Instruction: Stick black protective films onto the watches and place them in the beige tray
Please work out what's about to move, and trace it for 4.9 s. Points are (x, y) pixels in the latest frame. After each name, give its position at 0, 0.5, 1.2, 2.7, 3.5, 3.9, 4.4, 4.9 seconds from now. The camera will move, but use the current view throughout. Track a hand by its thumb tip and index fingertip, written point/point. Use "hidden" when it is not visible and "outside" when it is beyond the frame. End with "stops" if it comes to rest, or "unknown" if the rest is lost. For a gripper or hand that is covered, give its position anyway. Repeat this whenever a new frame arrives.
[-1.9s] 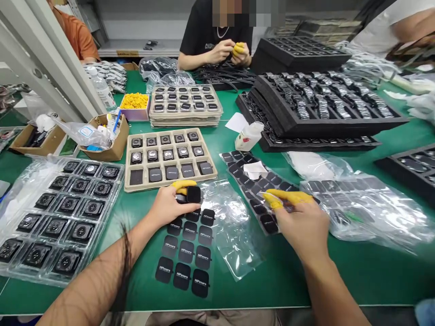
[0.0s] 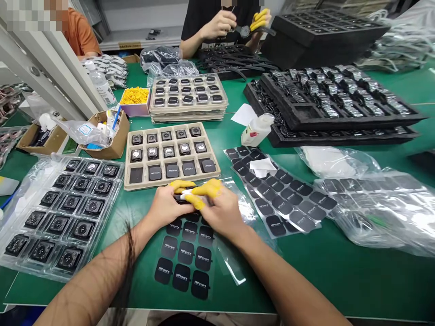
black square smartwatch body: (181, 197) (193, 193) (188, 188) (198, 198) stops
sheet of black protective films: (186, 250) (188, 246) (198, 235) (196, 249) stops
small white wiping cloth: (186, 194) (221, 181) hidden hidden hidden hidden hidden hidden
left hand: (199, 206)/(195, 186) (201, 203)/(193, 184) (199, 200)/(189, 176) (200, 207)/(197, 184) stops
right hand: (196, 188)/(197, 189) (222, 178)/(223, 179) (204, 188)/(205, 185) (197, 193)/(204, 189) (199, 193)/(205, 189) (198, 193)/(204, 190) (198, 193)/(204, 190) (201, 192)/(214, 175)

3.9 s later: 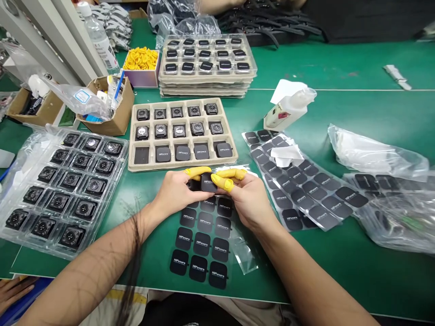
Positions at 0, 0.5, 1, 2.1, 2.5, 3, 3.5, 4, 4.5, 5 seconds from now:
black square smartwatch body: (208, 184) (208, 184) (208, 182) (154, 151) (140, 154) stops
black square smartwatch body: (142, 132) (142, 132) (142, 132) (142, 132) (140, 136) (193, 155) (197, 179) (205, 178) (193, 182) (191, 184)
small white wiping cloth: hidden hidden hidden hidden hidden hidden hidden (246, 171) (214, 182) (210, 186)
black protective film: (208, 182) (208, 182) (208, 181) (154, 150) (140, 153) stops
left hand: (212, 194)/(210, 172) (211, 194)/(210, 171) (212, 193)/(208, 171) (208, 186)/(207, 174) (201, 184)/(203, 184) (213, 186)/(207, 172) (212, 190)/(205, 168) (213, 192)/(206, 171) (212, 193)/(209, 170) (209, 193)/(208, 171)
right hand: (213, 179)/(217, 176) (213, 179)/(217, 176) (216, 178)/(230, 160) (155, 146)/(152, 145) (142, 137)/(147, 133) (181, 151)/(186, 144) (215, 171)/(214, 172) (253, 186)/(251, 176) (219, 180)/(212, 183) (210, 179)/(206, 177)

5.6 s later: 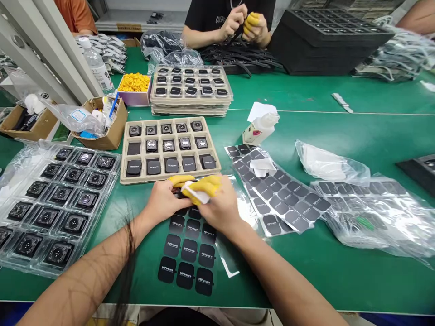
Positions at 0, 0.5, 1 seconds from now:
black square smartwatch body: (180, 192) (194, 193) (193, 193)
sheet of black protective films: (190, 245) (206, 234) (210, 236)
small white wiping cloth: (196, 192) (219, 170) (219, 170)
right hand: (198, 182)/(196, 180) (203, 191)/(198, 178) (202, 186)/(201, 182)

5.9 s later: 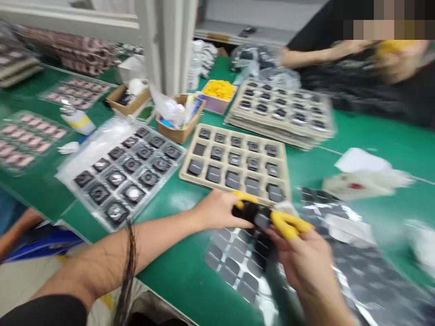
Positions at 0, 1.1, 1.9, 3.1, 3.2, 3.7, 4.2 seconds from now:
black square smartwatch body: (246, 212) (254, 217) (255, 217) (275, 188) (219, 151) (202, 147) (202, 147)
black square smartwatch body: (217, 153) (217, 153) (217, 153) (217, 153) (217, 153) (219, 152) (255, 210)
sheet of black protective films: (235, 258) (244, 254) (244, 255) (239, 250) (239, 252) (239, 252) (243, 255)
black protective film: (262, 220) (257, 217) (256, 216) (275, 187) (219, 150) (203, 146) (203, 146)
left hand: (256, 228)/(260, 206) (256, 230)/(262, 207) (256, 229)/(262, 207) (261, 228)/(261, 207) (253, 224)/(260, 217) (253, 226)/(261, 220) (272, 235)/(263, 203)
right hand: (278, 221)/(280, 217) (270, 217)/(270, 213) (270, 216)/(269, 213) (264, 175)/(264, 173) (218, 146)/(218, 147) (218, 157)/(222, 153) (273, 203)/(275, 194)

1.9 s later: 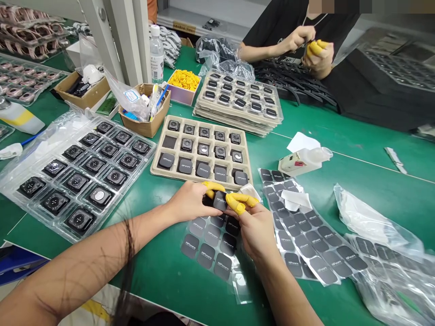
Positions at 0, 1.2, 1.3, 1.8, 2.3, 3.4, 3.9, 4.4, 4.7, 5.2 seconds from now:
black square smartwatch body: (219, 202) (232, 172) (184, 144) (169, 140) stops
black square smartwatch body: (186, 144) (186, 144) (186, 144) (185, 144) (216, 195) (221, 195) (214, 197) (208, 199) (216, 197) (217, 194)
sheet of black protective films: (211, 238) (207, 235) (208, 236) (207, 236) (209, 239) (215, 231) (207, 240) (200, 248) (205, 237) (207, 231)
small white wiping cloth: (249, 191) (249, 191) (249, 191) (249, 191) (249, 191) (249, 191) (235, 195) (218, 200) (222, 196) (223, 187)
black protective film: (220, 201) (232, 171) (184, 143) (169, 139) stops
left hand: (220, 213)/(224, 192) (223, 211)/(223, 192) (217, 208)/(223, 201) (217, 210)/(224, 204) (231, 216)/(224, 188) (225, 210)/(225, 186) unknown
right hand: (228, 199)/(230, 196) (221, 162)/(223, 160) (180, 138)/(182, 139) (184, 149)/(188, 145) (229, 187)/(231, 178) (287, 226)/(286, 224) unknown

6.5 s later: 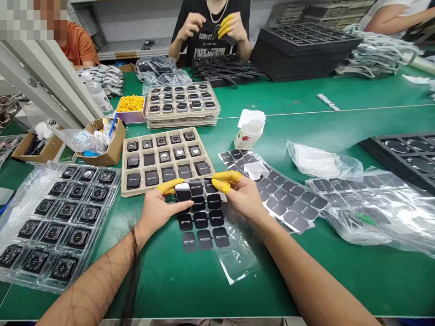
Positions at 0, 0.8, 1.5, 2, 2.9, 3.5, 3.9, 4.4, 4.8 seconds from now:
black square smartwatch body: (183, 192) (188, 195) (193, 200) (194, 201) (194, 200) (193, 199) (194, 201) (195, 178) (154, 162)
sheet of black protective films: (200, 216) (203, 218) (209, 229) (208, 229) (207, 230) (207, 231) (204, 230) (199, 229) (198, 231)
black protective film: (211, 187) (216, 186) (193, 199) (193, 200) (192, 199) (193, 198) (194, 200) (195, 176) (154, 161)
left hand: (193, 202)/(184, 184) (194, 206)/(187, 188) (195, 210)/(192, 189) (195, 210)/(193, 191) (195, 210)/(193, 190) (194, 210)/(193, 191) (197, 212)/(196, 192) (198, 216)/(195, 196) (197, 213)/(194, 200)
right hand: (212, 182)/(211, 179) (213, 185)/(213, 179) (192, 199)/(197, 195) (192, 196)/(197, 192) (191, 197)/(197, 193) (187, 198)/(194, 184) (193, 190)/(194, 181) (181, 178)/(184, 168) (167, 159)/(170, 154)

